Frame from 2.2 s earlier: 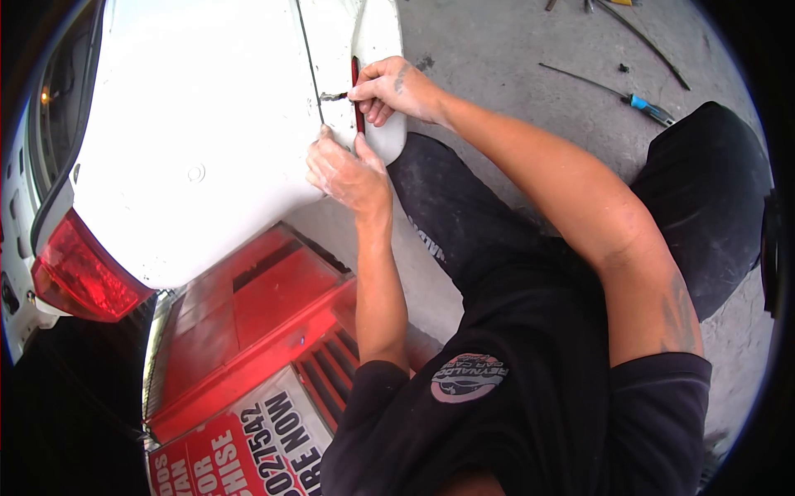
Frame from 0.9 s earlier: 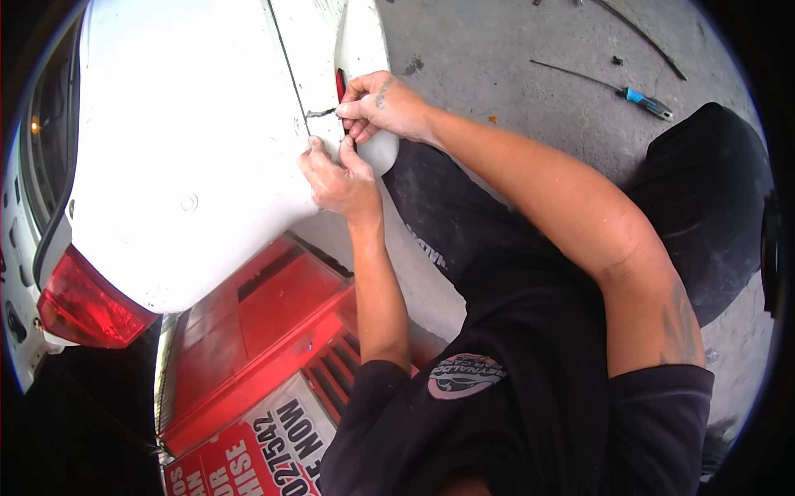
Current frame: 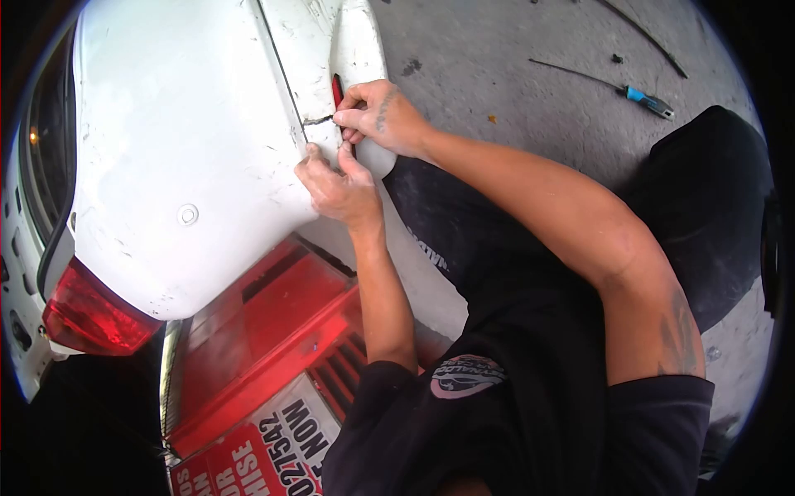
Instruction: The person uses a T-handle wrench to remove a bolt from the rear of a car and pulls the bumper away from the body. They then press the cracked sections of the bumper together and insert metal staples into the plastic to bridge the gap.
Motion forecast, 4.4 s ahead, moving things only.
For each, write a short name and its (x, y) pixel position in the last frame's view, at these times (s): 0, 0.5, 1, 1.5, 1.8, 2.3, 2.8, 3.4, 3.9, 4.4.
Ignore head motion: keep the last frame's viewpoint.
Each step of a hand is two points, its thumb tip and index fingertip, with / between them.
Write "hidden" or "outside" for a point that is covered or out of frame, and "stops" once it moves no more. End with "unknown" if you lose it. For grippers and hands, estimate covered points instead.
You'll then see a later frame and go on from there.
right hand: (337, 112)/(340, 117) (338, 116)/(342, 121) (366, 105)/(376, 107) (365, 94)/(383, 85) (356, 110)/(388, 83) (351, 103)/(388, 83) (350, 99)/(386, 75) (351, 93)/(365, 69) (348, 73)/(383, 61) (300, 101)/(337, 94)

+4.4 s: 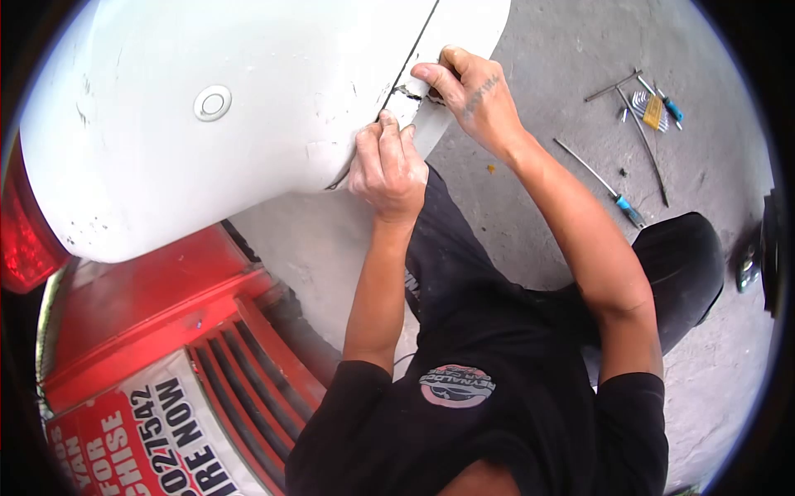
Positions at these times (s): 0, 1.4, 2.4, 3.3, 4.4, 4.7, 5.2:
cracked white bumper skirt with red reflector: (430, 84) (427, 90) (348, 182) (329, 190) (323, 193) (351, 171) (347, 176)
left hand: (404, 122)/(386, 111) (354, 176)/(363, 180) (342, 181)/(354, 195) (331, 195)/(319, 191) (270, 193)/(273, 177) (311, 166)/(331, 150) (219, 234)/(226, 228)
right hand: (415, 65)/(446, 84) (412, 74)/(427, 75) (351, 156)/(366, 125) (349, 164)/(364, 135) (351, 159)/(365, 137) (347, 161)/(366, 133) (345, 163)/(369, 124)

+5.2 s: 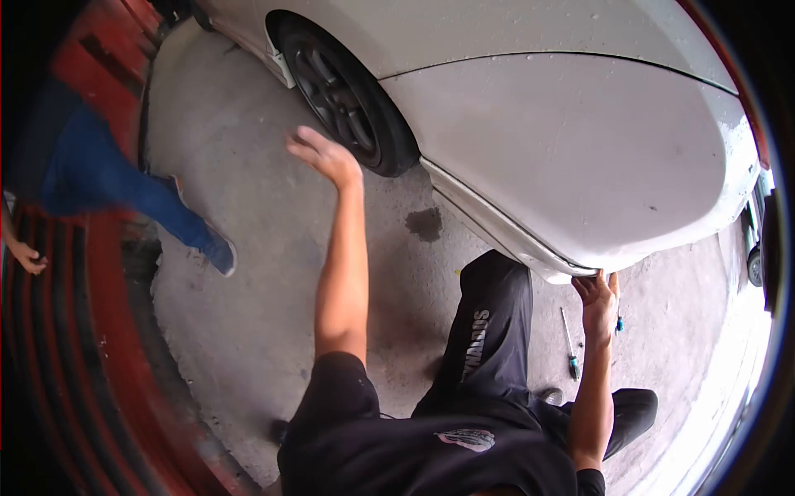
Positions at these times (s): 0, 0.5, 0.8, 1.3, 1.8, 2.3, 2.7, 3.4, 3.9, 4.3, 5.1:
cracked white bumper skirt with red reflector: (522, 248) (539, 256) (549, 260) (569, 274) (590, 279) (611, 276) (610, 271) (618, 268) stops
left hand: (309, 124)/(296, 125) (358, 47)/(335, 47) (377, 27)/(342, 24) (397, 22)/(354, 13) (583, 251)/(584, 229) (583, 274)/(568, 274) (585, 275)/(567, 278) (591, 277)/(574, 283) (586, 273)/(567, 278) stops
right hand: (603, 266)/(603, 254) (606, 266)/(609, 255) (612, 267)/(619, 257) (615, 270)/(619, 264) (615, 272)/(621, 269) (609, 285)/(614, 274) (607, 279)/(610, 263) (612, 285)/(616, 268) (613, 282)/(612, 264) (618, 287)/(617, 269) (615, 280)/(612, 263)

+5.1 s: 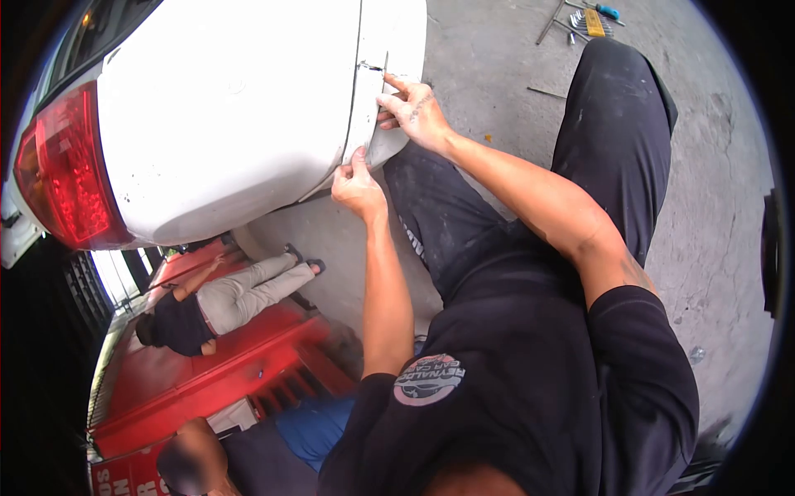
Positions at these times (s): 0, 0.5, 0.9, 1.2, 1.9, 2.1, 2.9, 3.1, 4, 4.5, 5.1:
left hand: (359, 144)/(362, 164) (357, 144)/(371, 151) (354, 142)/(374, 151) (354, 142)/(373, 149) (354, 139)/(374, 147) (352, 140)/(373, 144) (352, 139)/(372, 139) stops
right hand: (381, 96)/(385, 73) (382, 95)/(387, 70) (375, 99)/(381, 71) (373, 105)/(384, 66) (369, 111)/(384, 66) (387, 74)/(388, 60) outside outside (360, 4)/outside (379, 70)/(387, 26) (373, 90)/(382, 38)

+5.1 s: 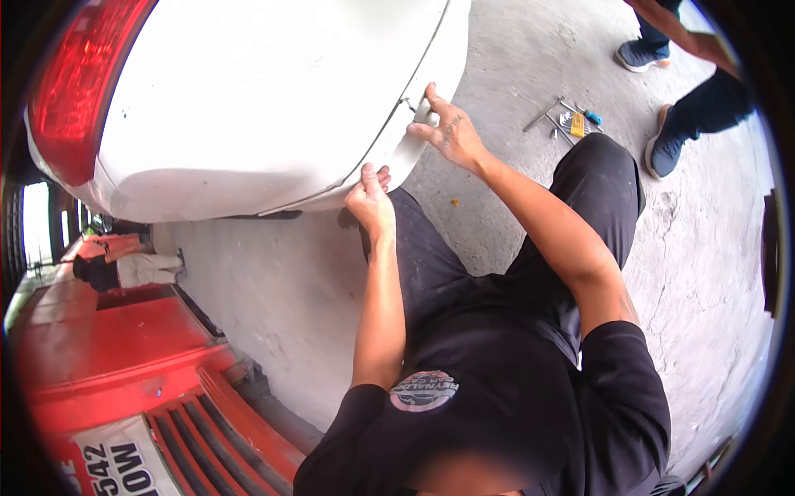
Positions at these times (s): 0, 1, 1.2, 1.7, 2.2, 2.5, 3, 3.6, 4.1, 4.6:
cracked white bumper skirt with red reflector: (414, 112) (414, 112) (415, 113) (414, 112) (416, 115) (416, 116) (414, 113) (438, 77) (443, 66) (445, 69)

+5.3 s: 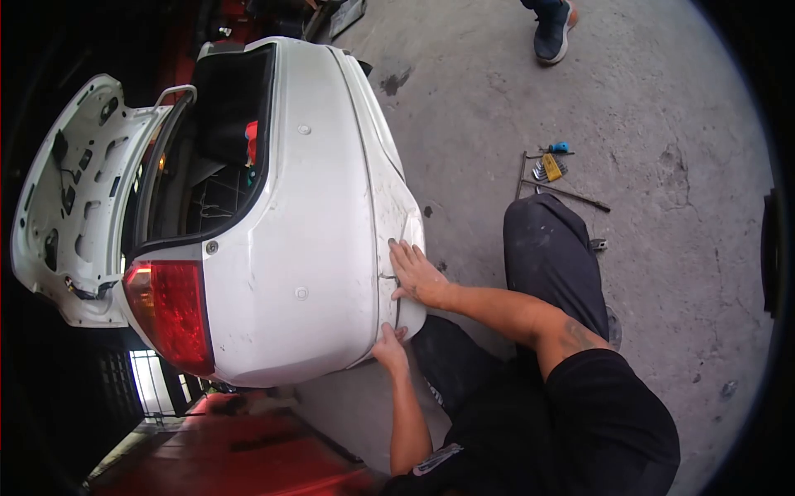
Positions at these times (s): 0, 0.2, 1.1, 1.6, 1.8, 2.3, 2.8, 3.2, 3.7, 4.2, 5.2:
cracked white bumper skirt with red reflector: (395, 217) (395, 214) (396, 214) (394, 218) (396, 215) (397, 246) (395, 265) (394, 268) (387, 276) (386, 287) (393, 256)
left hand: (384, 320)/(401, 327) (383, 319)/(401, 326) (385, 317)/(401, 325) (384, 317)/(401, 325) (384, 316)/(401, 324) (382, 313)/(401, 322) (381, 311)/(398, 312) (376, 325)/(398, 306) (370, 324)/(394, 300) (366, 326)/(391, 295) (369, 307)/(396, 279)

